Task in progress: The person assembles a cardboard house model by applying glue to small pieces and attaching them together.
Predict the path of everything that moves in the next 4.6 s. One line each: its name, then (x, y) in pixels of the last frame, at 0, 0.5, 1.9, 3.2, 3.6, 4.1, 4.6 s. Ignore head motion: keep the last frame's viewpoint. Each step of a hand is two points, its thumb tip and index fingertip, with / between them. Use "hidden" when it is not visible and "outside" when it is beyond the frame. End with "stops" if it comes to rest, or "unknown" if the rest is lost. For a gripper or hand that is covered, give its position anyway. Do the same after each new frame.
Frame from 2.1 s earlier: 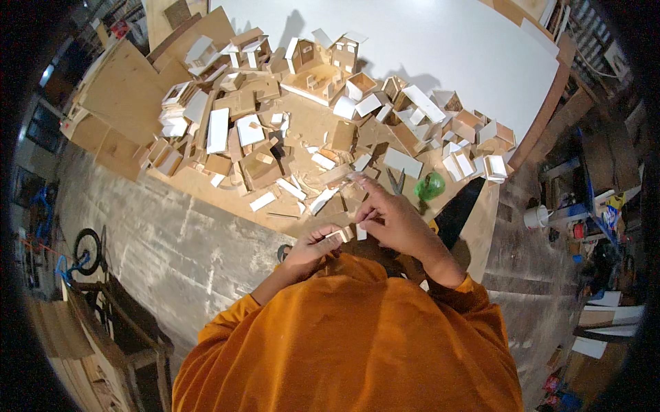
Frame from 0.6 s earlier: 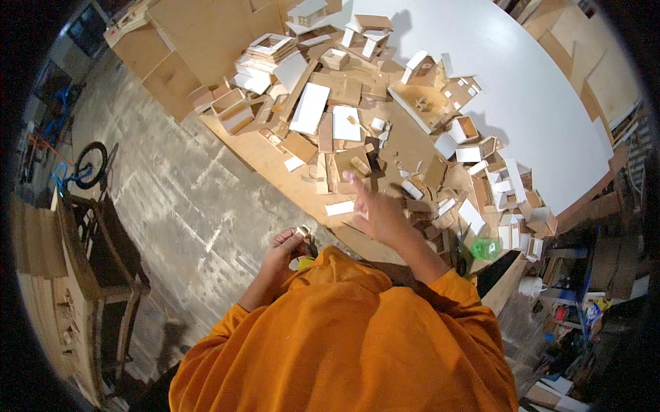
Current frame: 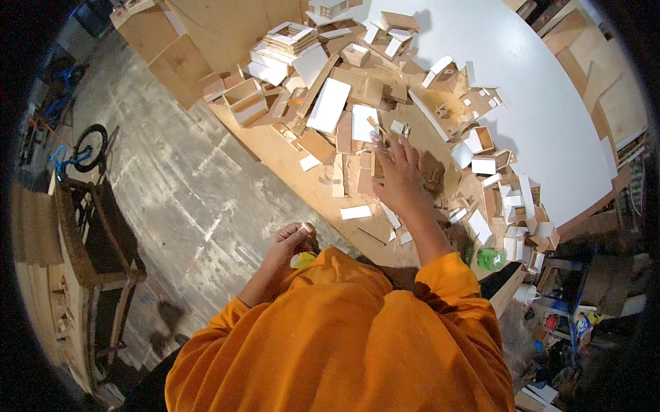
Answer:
small wooden model assembly: (306, 229) (312, 227) (350, 247) (361, 246) (366, 249) hidden hidden
thin brown strip: (370, 236) hidden (361, 234) (367, 231) (377, 234) (410, 229) (401, 245)
open brown cardboard box model: (378, 163) (392, 163) stops
left hand: (305, 228)/(311, 233) (310, 226)/(316, 231) (353, 248)/(357, 252) (362, 247)/(367, 251) (367, 251)/(369, 255) (391, 237)/(401, 223) (413, 264)/(417, 259)
right hand: (377, 182)/(378, 140) (387, 236)/(390, 200) (369, 242)/(374, 197) (375, 239)/(382, 202) (385, 241)/(391, 205) (421, 241)/(427, 210) (431, 266)/(442, 239)

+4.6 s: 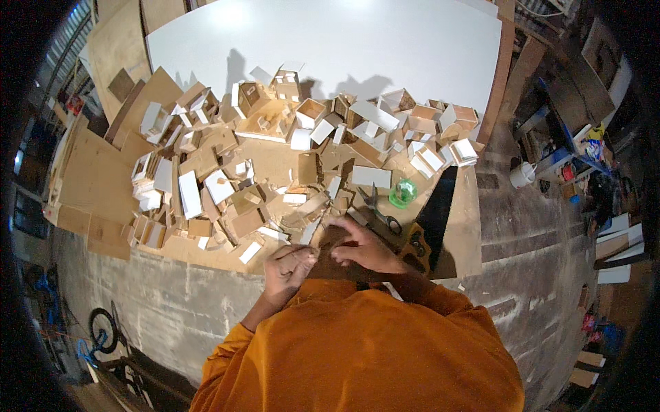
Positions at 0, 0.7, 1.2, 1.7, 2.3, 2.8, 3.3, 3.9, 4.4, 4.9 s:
thin brown strip: (297, 251) (289, 253) (292, 253) (297, 251) (306, 250) (310, 259) (319, 261) (322, 262) (304, 253) hidden
black-handled scissors: (379, 213) (379, 213) (374, 216) (383, 220) (349, 265) (345, 270) (350, 273) (351, 272) (363, 242) (374, 224)
left hand: (310, 260)/(311, 254) (302, 244)/(309, 244) (301, 247)/(308, 243) (306, 246)/(313, 244) (313, 248)/(319, 245) (321, 254)/(327, 258) (327, 260)/(330, 265) (333, 260)/(335, 264) (316, 248)/(323, 246) (307, 192)/(311, 184)
right hand: (337, 248)/(334, 218) (373, 232)/(387, 196) (380, 237)/(382, 200) (389, 237)/(390, 201) (354, 285)/(356, 226) (345, 284)/(344, 232) (349, 290)/(350, 238) (349, 285)/(353, 234) (367, 263)/(380, 220) (382, 245)/(383, 205)

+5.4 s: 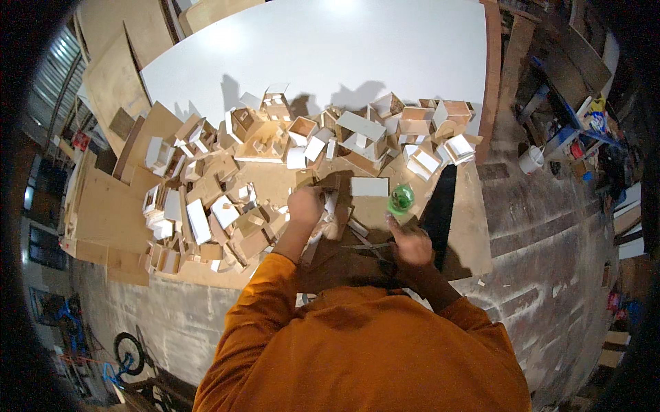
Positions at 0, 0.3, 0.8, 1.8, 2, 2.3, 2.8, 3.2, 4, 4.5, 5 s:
thin brown strip: hidden hidden hidden (303, 253) (303, 253) (296, 257) (292, 262) (295, 262) (296, 263) (300, 262) (301, 255)
green plastic glue cup: (401, 199) (401, 199) (401, 199) (401, 202) (400, 202) (402, 199) (402, 199) (400, 202) (389, 206) (389, 206) (402, 199)
tiny wooden piece: hidden (333, 206) (340, 236) hidden hidden hidden hidden hidden (318, 250) (323, 251) hidden
left hand: (321, 196)/(321, 192) (328, 200)/(331, 199) (332, 235)/(338, 229) (316, 248)/(322, 244) (315, 248)/(321, 244) (308, 249)/(314, 243) (304, 252)/(309, 248) (306, 255)/(310, 248) (312, 255)/(314, 248) (313, 253)/(317, 250) (311, 248)/(314, 243)
right hand: (396, 239)/(388, 213) (380, 235)/(386, 201) (395, 215)/(399, 189) (413, 215)/(417, 213) (414, 215)/(416, 212) (414, 214)/(414, 209) (406, 214)/(414, 205) (402, 219)/(405, 192) (350, 265)/(326, 246) (352, 260)/(326, 252) (422, 213)/(413, 202)

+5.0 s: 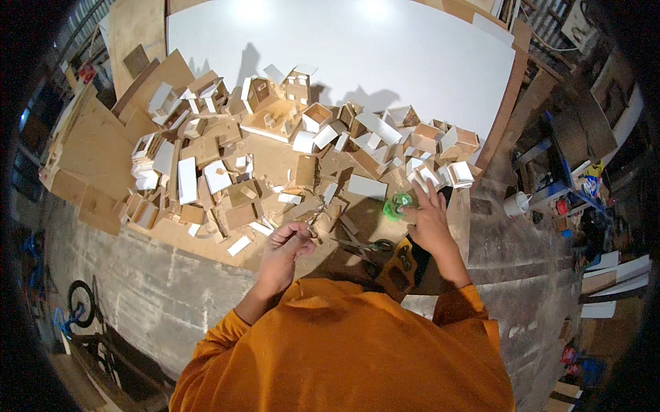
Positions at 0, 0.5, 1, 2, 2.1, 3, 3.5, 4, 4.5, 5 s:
green plastic glue cup: (398, 206) (332, 233) (317, 251) (307, 221) (305, 220) (304, 221) (307, 218) (308, 227) (315, 233) (321, 236)
left hand: (302, 233)/(306, 228) (317, 225)/(321, 221) (321, 234)/(323, 230) (292, 190)/(295, 188) (290, 189)/(293, 187) (285, 190)/(286, 187) (288, 192)/(288, 189) (294, 199)/(296, 195) (307, 211)/(307, 207) (315, 214)/(315, 210)
right hand: (412, 224)/(406, 212) (347, 247)/(350, 239) (324, 287)/(326, 279) (331, 267)/(315, 226) (333, 266)/(316, 226) (314, 257)/(304, 228) (321, 247)/(314, 232) (319, 244)/(315, 231) (320, 270)/(301, 239) (330, 277)/(316, 256)

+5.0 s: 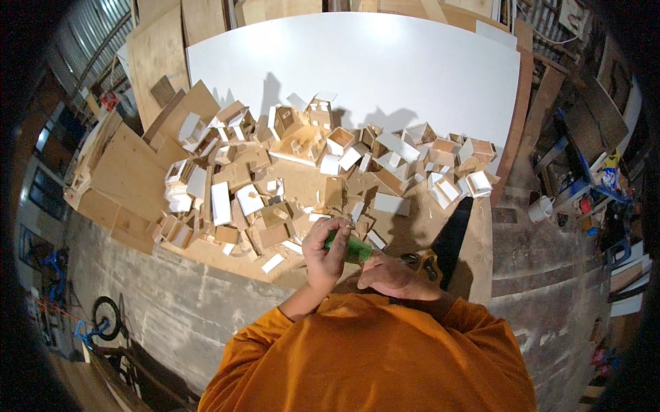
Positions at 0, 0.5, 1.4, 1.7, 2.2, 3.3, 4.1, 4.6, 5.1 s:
green plastic glue cup: (351, 247) (356, 245) (355, 244) (358, 241) (373, 247) (425, 224) stops
tiny wooden piece: hidden hidden hidden hidden hidden (373, 232) (367, 233) (364, 233) (361, 242)
left hand: (344, 228)/(344, 225) (349, 226)/(349, 222) (348, 226)/(349, 222) (351, 221)/(352, 217) (359, 219)/(363, 218) (364, 232)/(369, 230) (357, 231)/(361, 228) (354, 235)/(360, 233) (355, 246)/(365, 243)
right hand: (359, 286)/(347, 268) (359, 278)/(343, 248) (361, 279)/(342, 237) (363, 277)/(353, 233) (374, 263)/(391, 225) (396, 263)/(379, 222) (382, 251)/(370, 232) (381, 245)/(382, 230) (365, 250)/(370, 234)

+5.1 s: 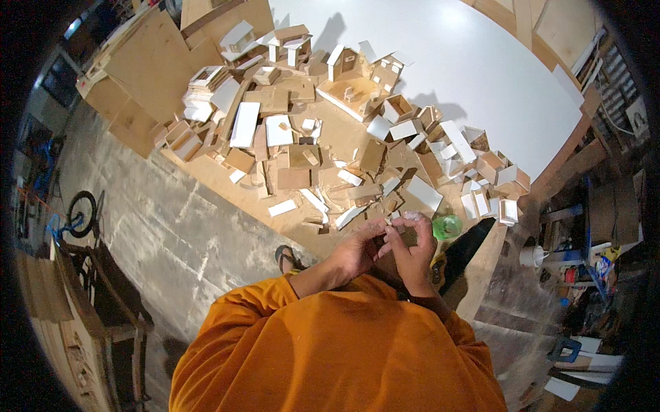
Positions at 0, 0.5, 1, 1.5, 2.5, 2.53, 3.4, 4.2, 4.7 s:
small wooden model assembly: (321, 228) (314, 221) (320, 218) (327, 220) (329, 230) (329, 230) (331, 232) (334, 236) (339, 233)
tiny wooden piece: (389, 221) (366, 222) (343, 222) (338, 218) (339, 230) (339, 230) (339, 232) (340, 236) (344, 232)
left hand: (380, 222)/(391, 223) (305, 230)/(312, 216) (316, 224)/(315, 230) (322, 228)/(315, 232) (333, 232)/(333, 223) (333, 232)/(333, 223) (330, 233)/(334, 225) (334, 235)/(343, 229) (333, 233)/(341, 226)
right hand: (391, 231)/(403, 217) (369, 225)/(383, 201) (347, 224)/(355, 192) (344, 220)/(353, 186) (345, 227)/(353, 191) (344, 227)/(353, 192) (352, 232)/(356, 192) (347, 240)/(348, 212) (344, 244)/(349, 207)

